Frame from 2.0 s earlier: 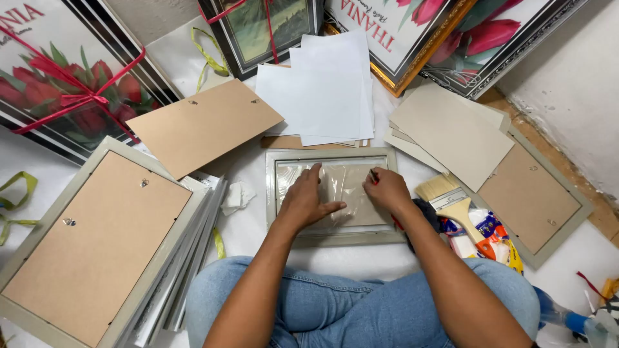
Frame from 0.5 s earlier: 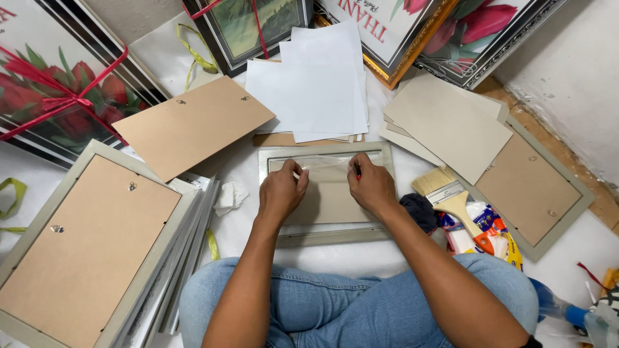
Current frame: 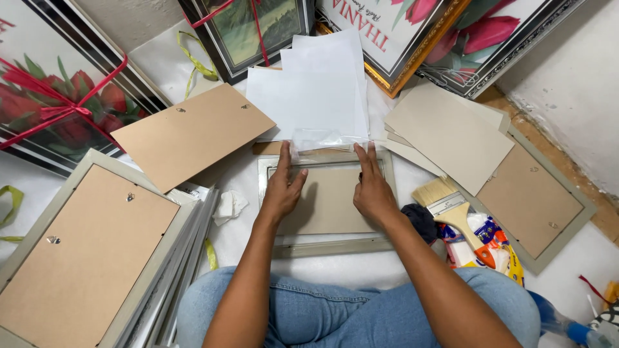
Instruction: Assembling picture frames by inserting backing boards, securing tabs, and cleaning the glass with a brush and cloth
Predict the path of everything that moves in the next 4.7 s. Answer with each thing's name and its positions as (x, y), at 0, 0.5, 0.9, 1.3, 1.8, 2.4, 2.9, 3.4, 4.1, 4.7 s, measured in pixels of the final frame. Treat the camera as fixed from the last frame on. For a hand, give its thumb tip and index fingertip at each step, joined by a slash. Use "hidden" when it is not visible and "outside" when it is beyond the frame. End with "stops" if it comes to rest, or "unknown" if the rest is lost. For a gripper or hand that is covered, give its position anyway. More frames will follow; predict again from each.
clear plastic sheet: (327, 141) (324, 127) stops
grey-beige cardboard sheet: (327, 200) (327, 202) (328, 205) (325, 206) (327, 211) (329, 212) (330, 213) (306, 131) (438, 107) (436, 129)
red utility knife: (362, 179) (369, 183) (375, 185) (377, 181) hidden hidden hidden (422, 209) (501, 195) (435, 229)
left hand: (305, 172)/(287, 145) (288, 195)/(275, 166) (292, 211)/(275, 177) (292, 212)/(275, 175) (293, 215)/(277, 181) (291, 215)/(279, 180) (296, 211)/(282, 182) (259, 154)/(254, 145) (264, 147)/(265, 141) (278, 157)/(273, 150)
right hand: (366, 184)/(357, 144) (374, 186)/(370, 166) (363, 198)/(380, 175) (366, 197)/(381, 178) (364, 197)/(367, 177) (364, 202)/(367, 178) (378, 187)/(375, 180) (387, 156)/(401, 137) (507, 134)/(509, 131) (419, 173)/(422, 166)

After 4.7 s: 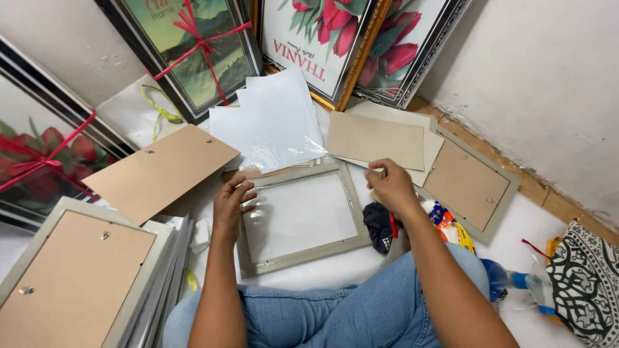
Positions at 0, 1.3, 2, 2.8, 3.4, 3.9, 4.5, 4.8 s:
red utility knife: (392, 220) (308, 274) (300, 214) (302, 225) (330, 265) (342, 259) (340, 275) (332, 271)
left hand: (247, 182)/(243, 179) (255, 209)/(243, 206) (266, 196)/(265, 202) (296, 219)/(293, 226) (314, 241)/(314, 247) (320, 249)/(320, 251) (324, 273)/(318, 277) (301, 212)/(297, 210)
right hand: (367, 176)/(370, 170) (314, 289)/(312, 271) (309, 226)/(308, 213) (314, 236)/(311, 224) (374, 162)/(378, 146) (394, 163)/(398, 157) (397, 161)/(416, 152) (344, 142)/(350, 131)

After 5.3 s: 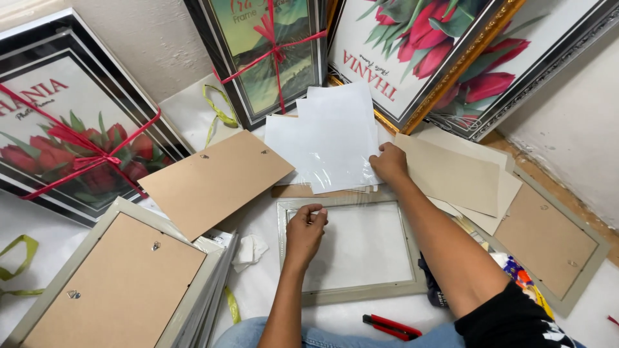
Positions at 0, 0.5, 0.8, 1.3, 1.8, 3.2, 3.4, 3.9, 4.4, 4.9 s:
creased white paper sheet: hidden (368, 141) (368, 141) (366, 139) (380, 87) (345, 247) (345, 250) (345, 257) (340, 248) (343, 250)
left hand: (325, 212)/(322, 209) (330, 212)/(325, 210) (330, 214)/(326, 212) (331, 215)/(326, 213) (333, 215)/(327, 213) (294, 240)/(279, 222) (303, 259)/(291, 226) (326, 267)/(307, 235) (330, 268)/(309, 233) (328, 261)/(306, 230)
right hand: (374, 158)/(381, 150) (373, 131)/(368, 137) (358, 155)/(380, 145) (366, 157)/(379, 154) (415, 113)/(420, 116) (404, 241)/(404, 236) (402, 241)/(404, 235) (374, 254)/(367, 227) (370, 249)/(368, 218) (372, 249)/(370, 219)

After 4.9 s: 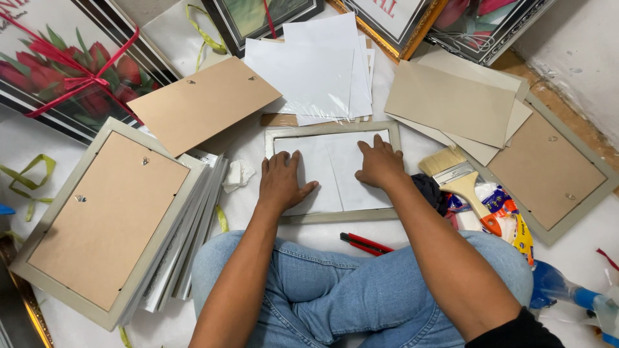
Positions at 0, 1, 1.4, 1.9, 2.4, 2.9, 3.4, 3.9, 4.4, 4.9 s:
creased white paper sheet: (332, 173) (334, 170) (335, 169) (336, 170) (357, 172) (336, 179) (329, 176) (329, 175) (334, 171) (334, 173)
left hand: (316, 183)/(296, 154) (283, 152)/(275, 123) (285, 156)/(259, 119) (276, 147)/(262, 141) (275, 140)/(267, 137) (286, 157)/(282, 142) (280, 138)/(278, 136) (279, 134)/(278, 131) (281, 161)/(259, 137) (277, 197)/(263, 170)
right hand: (360, 173)/(362, 145) (327, 199)/(321, 173) (334, 186)/(334, 154) (340, 188)/(337, 151) (366, 160)/(344, 146) (356, 171)/(342, 156) (335, 201)/(320, 174) (333, 195)/(336, 164) stops

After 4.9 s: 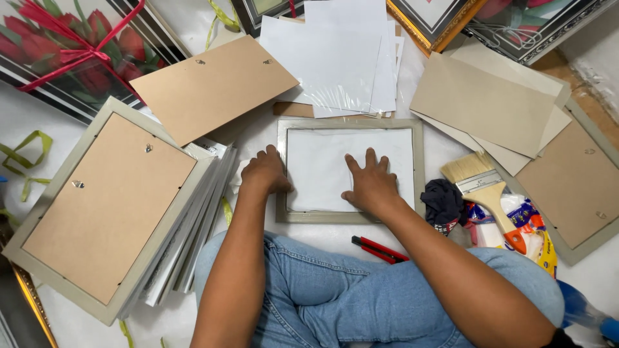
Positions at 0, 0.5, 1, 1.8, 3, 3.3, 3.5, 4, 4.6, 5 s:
clear plastic sheet: (334, 95) (334, 95) (334, 95) (334, 95) (334, 95) (344, 94) (347, 119) (336, 167) (340, 180) (346, 177)
left hand: (286, 190)/(273, 160) (291, 201)/(269, 164) (309, 200)/(296, 156) (318, 211)/(301, 151) (302, 111)/(281, 99) (306, 108)/(301, 106) (311, 118)/(309, 116) (300, 191)/(305, 183) (305, 189)/(301, 187) (316, 190)/(306, 190)
right hand: (346, 195)/(350, 158) (380, 194)/(374, 146) (381, 187)/(379, 145) (382, 185)/(383, 144) (363, 171)/(372, 139) (362, 168)/(373, 139) (363, 162)/(378, 133) (378, 166)/(365, 142) (363, 204)/(373, 155) (348, 181)/(353, 158)

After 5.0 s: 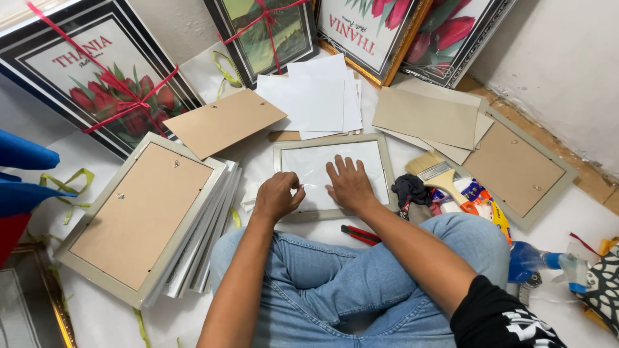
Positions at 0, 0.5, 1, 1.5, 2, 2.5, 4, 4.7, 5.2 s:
left hand: (302, 187)/(294, 188) (287, 195)/(294, 189) (288, 200)/(295, 194) (293, 203)/(295, 196) (330, 219)/(322, 169) (326, 190)/(311, 156) (313, 201)/(307, 179) (319, 211)/(307, 196) (311, 174)/(302, 178)
right hand: (328, 184)/(330, 162) (378, 177)/(379, 183) (376, 186)/(378, 192) (370, 187)/(369, 179) (356, 192)/(357, 191) (343, 185)/(350, 183) (351, 195)/(351, 169) (360, 206)/(363, 195) (389, 161)/(394, 151)

